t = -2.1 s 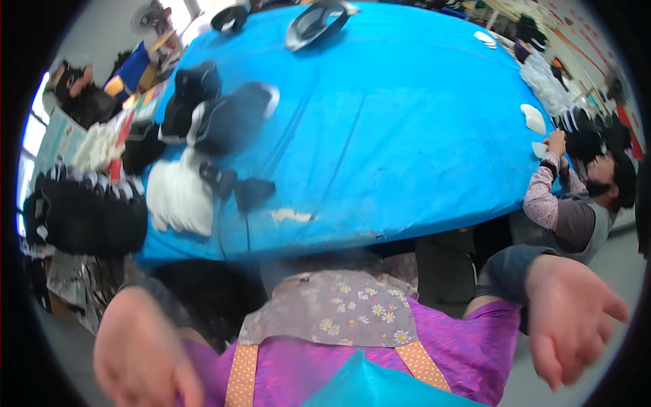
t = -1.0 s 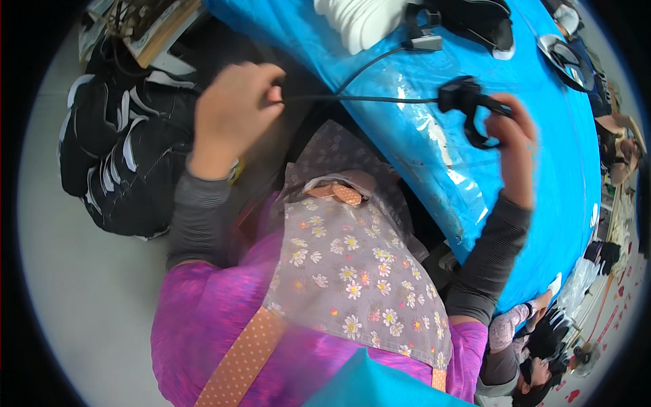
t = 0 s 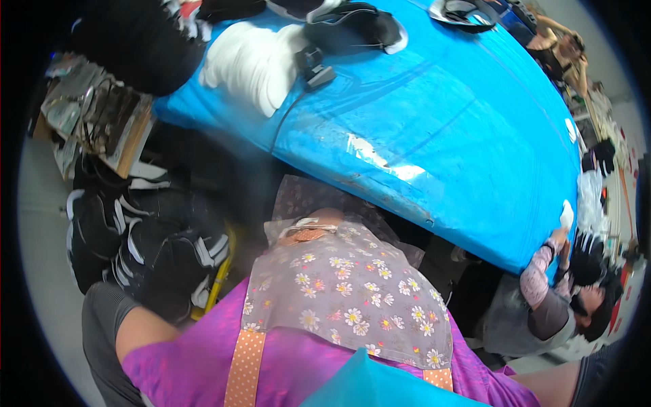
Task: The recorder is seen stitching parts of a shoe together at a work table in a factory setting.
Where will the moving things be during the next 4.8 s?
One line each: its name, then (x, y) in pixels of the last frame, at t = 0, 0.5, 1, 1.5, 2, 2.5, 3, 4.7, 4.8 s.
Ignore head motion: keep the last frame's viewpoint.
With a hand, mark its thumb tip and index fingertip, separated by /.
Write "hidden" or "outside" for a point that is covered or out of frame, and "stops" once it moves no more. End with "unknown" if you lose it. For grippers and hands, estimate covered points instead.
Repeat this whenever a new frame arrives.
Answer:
black wrist camera with strap and cable: (552, 297) (586, 370) (578, 292) (474, 199) (449, 197) (486, 175) hidden (456, 160) (461, 162)

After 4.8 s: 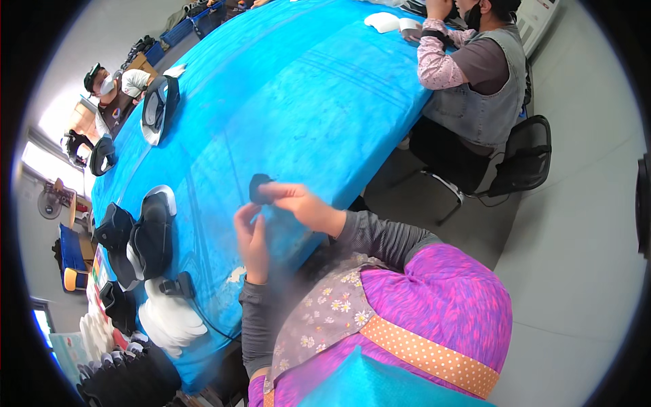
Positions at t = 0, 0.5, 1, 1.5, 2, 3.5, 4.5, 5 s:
black wrist camera with strap and cable: (261, 189) (275, 193) (279, 211) (279, 205) (285, 203) (276, 200) (280, 228) (283, 259)
left hand: (261, 217)/(253, 204) (277, 205)/(275, 199) (289, 214)/(302, 217) (275, 216)/(289, 217) (281, 217)/(291, 224) (261, 189)/(259, 199) (208, 216)/(210, 222) (233, 202)/(244, 205)
right hand: (275, 202)/(259, 190) (286, 194)/(270, 185) (270, 210)/(258, 214) (264, 188)/(241, 182) (250, 124)/(233, 122) (176, 218)/(177, 214) (180, 184)/(179, 188) (169, 199)/(170, 217)

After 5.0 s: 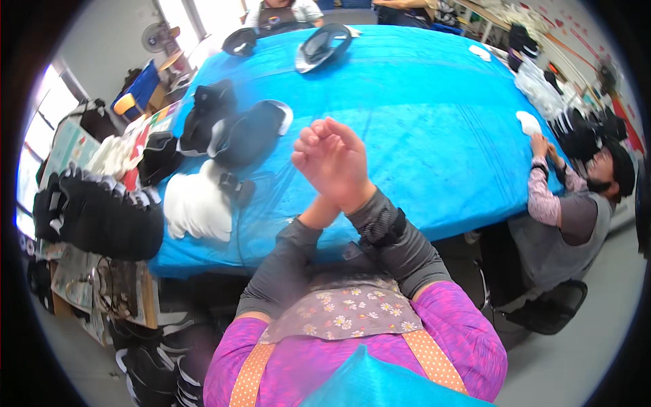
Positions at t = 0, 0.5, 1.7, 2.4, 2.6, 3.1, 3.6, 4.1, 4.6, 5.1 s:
black wrist camera with strap and cable: (368, 240) (376, 215) (384, 223) (388, 257) (391, 256) (393, 251) (382, 249) (377, 250) (381, 256) (397, 236)
black wrist camera with strap and cable: (237, 188) (237, 188) (237, 188) (236, 174) (296, 207) (322, 233) (303, 229) (286, 265) (334, 278) (340, 248)
left hand: (360, 168)/(363, 177) (331, 191)/(360, 165) (370, 207)/(368, 187) (247, 173)/(241, 176) (289, 191)/(292, 176) (299, 217)/(323, 215) (282, 218)/(296, 199) (289, 240)/(287, 201) (303, 238)/(370, 199) (400, 218)/(435, 201)
right hand: (332, 120)/(324, 133) (392, 65)/(383, 80) (352, 111)/(345, 129) (338, 189)/(339, 196) (327, 191)/(320, 173) (317, 207)/(315, 203) (301, 217)/(311, 228) (292, 248)/(298, 253) (282, 246)/(284, 251) (301, 211)/(297, 215)

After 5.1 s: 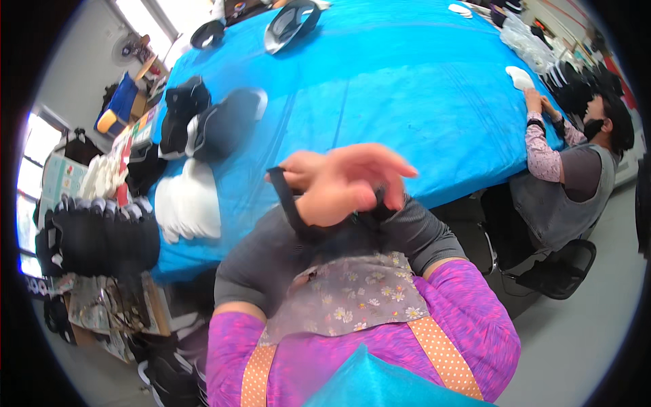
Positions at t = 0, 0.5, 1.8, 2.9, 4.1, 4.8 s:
black wrist camera with strap and cable: (384, 209) (379, 236) (365, 223) (377, 220) (387, 207) (354, 165)
black wrist camera with strap and cable: (320, 232) (264, 228) (290, 209) (299, 237) (287, 253) (318, 247)
left hand: (366, 197)/(411, 170) (336, 98)/(330, 94) (286, 92)/(292, 101) (289, 120)/(299, 129) (306, 138)/(308, 130) (361, 172)/(371, 165)
right hand: (280, 198)/(277, 202) (277, 225)/(300, 236) (319, 118)/(322, 117) (305, 146)/(298, 158) (341, 104)/(333, 112) (316, 90)/(322, 96)

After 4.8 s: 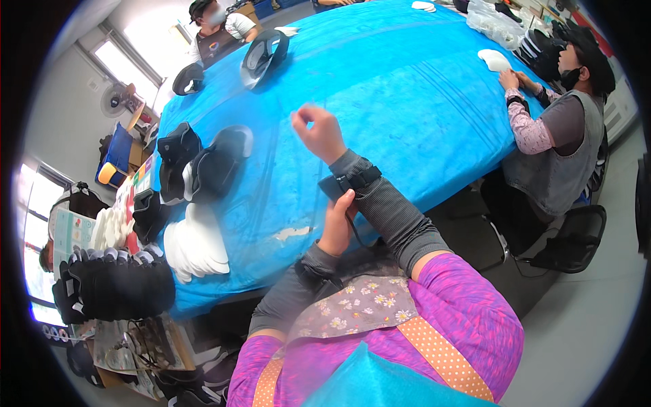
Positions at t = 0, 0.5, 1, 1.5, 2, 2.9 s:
black wrist camera with strap and cable: (341, 185) (341, 181) (355, 186) (351, 203) stops
black wrist camera with strap and cable: (316, 269) (316, 265) (276, 246) stops
left hand: (348, 191)/(358, 182) (347, 186)/(354, 176) (283, 153)/(290, 146) (286, 161)/(292, 157) (283, 172)/(286, 162) (278, 176)/(280, 172)
right hand: (292, 121)/(298, 126) (304, 102)/(309, 114) (314, 119)/(317, 131) (289, 188)/(296, 188) stops

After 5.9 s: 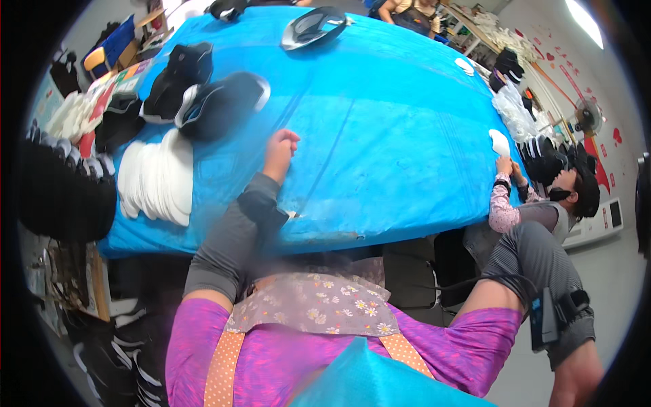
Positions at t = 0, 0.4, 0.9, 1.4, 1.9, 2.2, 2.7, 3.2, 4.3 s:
black wrist camera with strap and cable: hidden (515, 309) (360, 192) (342, 198) (348, 199) (349, 213) (349, 205) (348, 212) (345, 206)
black wrist camera with strap and cable: (265, 213) (254, 217) (249, 214) (255, 221) (261, 223) (267, 217) (264, 219) stops
left hand: (290, 144)/(299, 141) (283, 148)/(290, 145) (280, 145)/(286, 141) (297, 156)/(304, 155) (297, 135)/(301, 133) (319, 166)/(331, 171) (293, 136)/(316, 134) (298, 152)/(314, 163) (316, 153)/(315, 154)

